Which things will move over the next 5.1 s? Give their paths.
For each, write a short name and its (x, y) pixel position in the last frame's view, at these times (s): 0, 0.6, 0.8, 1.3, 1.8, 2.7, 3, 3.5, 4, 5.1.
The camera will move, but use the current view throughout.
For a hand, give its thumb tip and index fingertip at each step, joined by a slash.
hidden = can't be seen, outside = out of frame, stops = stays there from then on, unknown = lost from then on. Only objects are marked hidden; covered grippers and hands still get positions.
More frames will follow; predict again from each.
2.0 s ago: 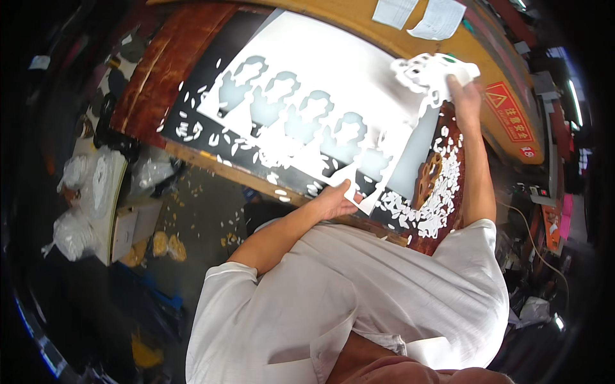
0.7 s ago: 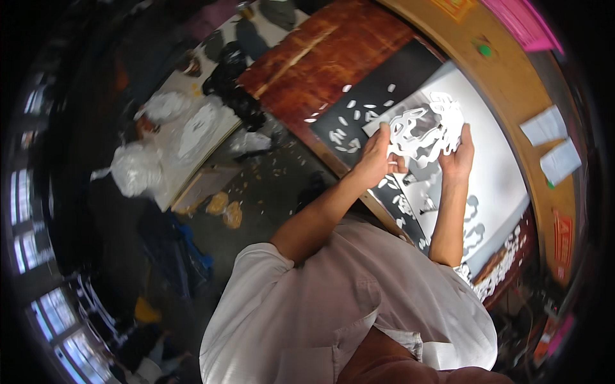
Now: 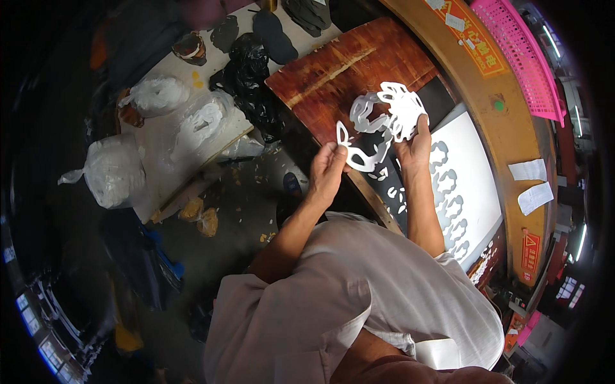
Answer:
bunch of white die-cut pieces: (386, 120) (392, 71) (403, 44) (344, 85) (342, 78) (351, 77) (357, 75) (351, 72) (348, 86) (348, 86)
left hand: (344, 145)/(350, 147) (302, 139)/(307, 141) (271, 166)/(276, 168) (275, 178)/(280, 178) (362, 97)/(351, 83) (336, 77)/(329, 73) (340, 97)/(338, 69) (341, 110)/(345, 78) (365, 157)/(379, 148) (471, 177)/(466, 161)
right hand: (423, 113)/(409, 103) (419, 63)/(412, 57) (407, 53)/(408, 49) (380, 75)/(385, 70) (377, 82)/(371, 84) (366, 83)/(365, 82) (373, 85)/(368, 81) (397, 105)/(409, 103) (358, 180)/(365, 170) (356, 279)/(354, 276)

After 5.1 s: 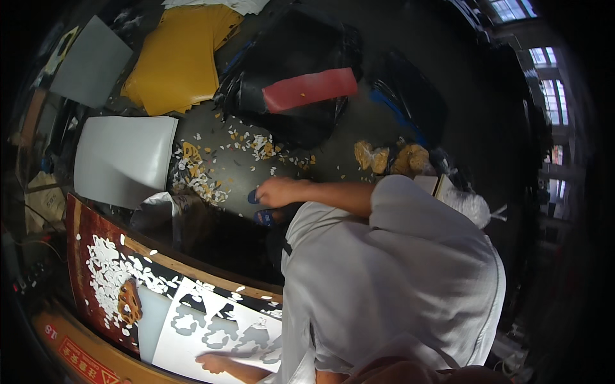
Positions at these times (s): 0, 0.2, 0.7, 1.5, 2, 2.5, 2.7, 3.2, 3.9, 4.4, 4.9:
large white sheet with cut-outs: (226, 336) (226, 336) (226, 336) (226, 336) (241, 336) (245, 330) (238, 330) stops
brown cutting die: (130, 302) (130, 302) (130, 302) (130, 302) (130, 302) (130, 302) (131, 318) (133, 316) (286, 374) (295, 365) (297, 365)
left hand: (196, 360)/(208, 363) (192, 344)/(194, 347) (173, 321)/(167, 323) (251, 353)/(245, 358) (326, 325)/(331, 318) (323, 323)/(325, 331) (264, 322)/(267, 336) (268, 328)/(273, 344) (301, 327)/(302, 340) stops
right hand: (264, 200)/(263, 200) (290, 194)/(289, 194) (270, 198)/(269, 198) (242, 201)/(243, 202) (171, 288)/(157, 283) (152, 273)/(148, 265) (129, 296)/(121, 290) (139, 299)/(123, 302) (287, 357)/(272, 362) (296, 344)/(293, 352) (299, 345)/(296, 352)

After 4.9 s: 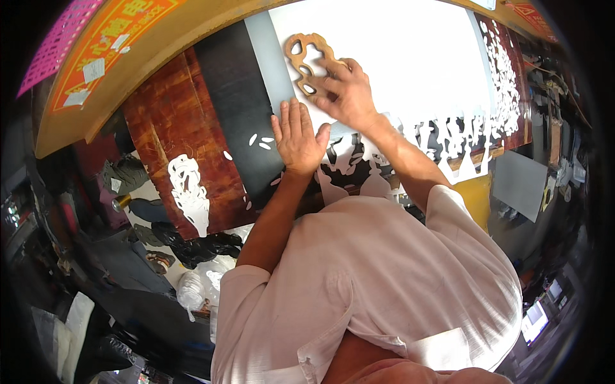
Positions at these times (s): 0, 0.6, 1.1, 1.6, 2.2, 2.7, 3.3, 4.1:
brown cutting die: (313, 67) (322, 69) (326, 67) (326, 67) (326, 67) (326, 67) outside outside
red-brown wooden sliding table with mats: (336, 101) (336, 101) (336, 93) (338, 73) (332, 77) (335, 79) (333, 56) (333, 56)
left hand: (327, 125)/(301, 105) (323, 124)/(303, 102) (307, 181)/(298, 171) (288, 113)/(278, 127) (275, 104)/(265, 117) (282, 150)/(275, 160) (306, 60)/(308, 47) (336, 50)/(340, 32)
right hand: (319, 98)/(314, 82) (336, 88)/(346, 58) (386, 90)/(382, 80) (280, 49)/(271, 61) (373, 97)/(374, 96) (380, 143)/(379, 140) (293, 28)/(288, 2) (386, 1)/outside

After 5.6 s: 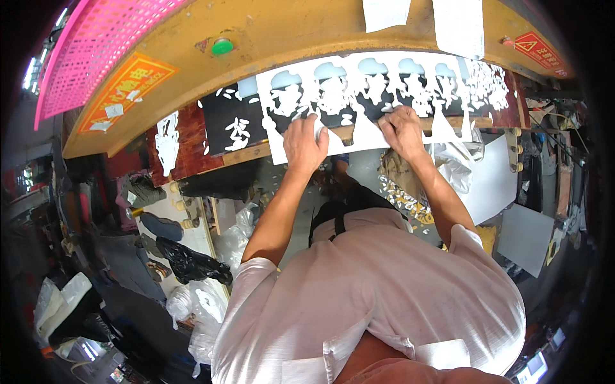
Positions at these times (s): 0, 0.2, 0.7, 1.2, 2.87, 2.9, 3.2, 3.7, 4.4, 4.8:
brown cutting die: hidden (320, 28) (315, 97) (362, 81) hidden hidden hidden (372, 131) (367, 120) (416, 98)
red-brown wooden sliding table with mats: (341, 101) (331, 81) (314, 128) (314, 128) (350, 163) (349, 164) (348, 157) (349, 174) (344, 148) (344, 148)
left hand: (324, 126)/(314, 113) (306, 117)/(297, 101) (318, 148)/(317, 141) (317, 145)/(321, 135) (347, 176)/(344, 174) (348, 177)/(345, 174) (347, 172)/(342, 170) (357, 209)/(355, 206) (359, 168)/(360, 164) (358, 165)/(360, 160)
right hand: (383, 119)/(384, 118) (387, 81)/(391, 70) (319, 126)/(313, 102) (362, 109)/(361, 84) (417, 144)/(422, 131) (404, 153)/(407, 142) (388, 169)/(390, 165) (399, 196)/(401, 195) (371, 151)/(371, 126) (417, 128)/(421, 104)

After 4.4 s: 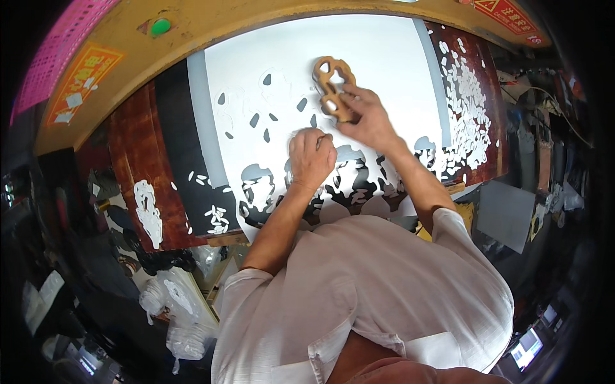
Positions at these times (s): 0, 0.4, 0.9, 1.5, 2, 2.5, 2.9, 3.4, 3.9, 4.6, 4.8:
brown cutting die: (336, 88) (393, 62) (381, 89) (388, 99) hidden hidden hidden (367, 87) (423, 74) (407, 75) (409, 73)
red-brown wooden sliding table with mats: (307, 125) (307, 125) (307, 125) (331, 137) (317, 108) (315, 113) (312, 116) (304, 105) stops
left hand: (329, 143)/(330, 138) (328, 140)/(330, 135) (325, 140)/(327, 133) (322, 122)/(324, 112) (352, 124)/(345, 116) (350, 125)/(344, 119) (355, 159)/(350, 150) (356, 130)/(362, 119) (355, 133)/(366, 120) stops
right hand: (342, 123)/(342, 95) (394, 94)/(398, 68) (378, 123)/(382, 99) (440, 135)/(442, 123) (429, 94)/(448, 75) (383, 121)/(386, 108) (393, 149)/(394, 137) (365, 118)/(370, 94) (431, 90)/(427, 71) (403, 100)/(406, 84) (403, 99)/(407, 81)

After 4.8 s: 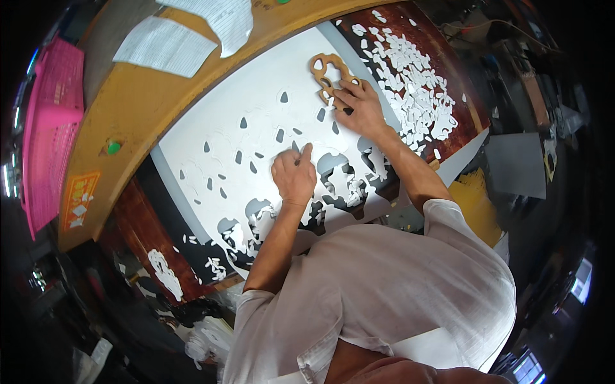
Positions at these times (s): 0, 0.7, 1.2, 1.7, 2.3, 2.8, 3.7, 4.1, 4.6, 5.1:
large white sheet with cut-outs: (269, 139) (269, 139) (269, 139) (269, 139) (269, 139) (269, 139) (269, 139) (269, 139) (269, 139) (276, 151)
brown cutting die: (335, 82) (345, 88) (343, 86) (343, 86) (343, 86) (343, 86) (415, 25) (424, 86) (409, 85) (379, 83)
red-brown wooden sliding table with mats: (279, 149) (279, 149) (288, 150) (283, 154) (288, 148) (292, 157) (279, 153) stops
left hand: (305, 163)/(309, 147) (310, 157)/(318, 140) (312, 159)/(310, 154) (333, 176)/(328, 177) (325, 162)/(317, 164) (341, 177)/(334, 179) (346, 139)/(344, 121) (345, 141)/(344, 124) (349, 163)/(346, 143) (229, 251)/(214, 254)
right hand: (338, 112)/(333, 92) (378, 126)/(388, 105) (393, 120)/(393, 112) (356, 120)/(360, 85) (373, 136)/(374, 133) (385, 129)/(384, 124) (420, 16)/(408, 11) (448, 85)/(424, 84) (425, 75)/(409, 74) (391, 119)/(389, 99)

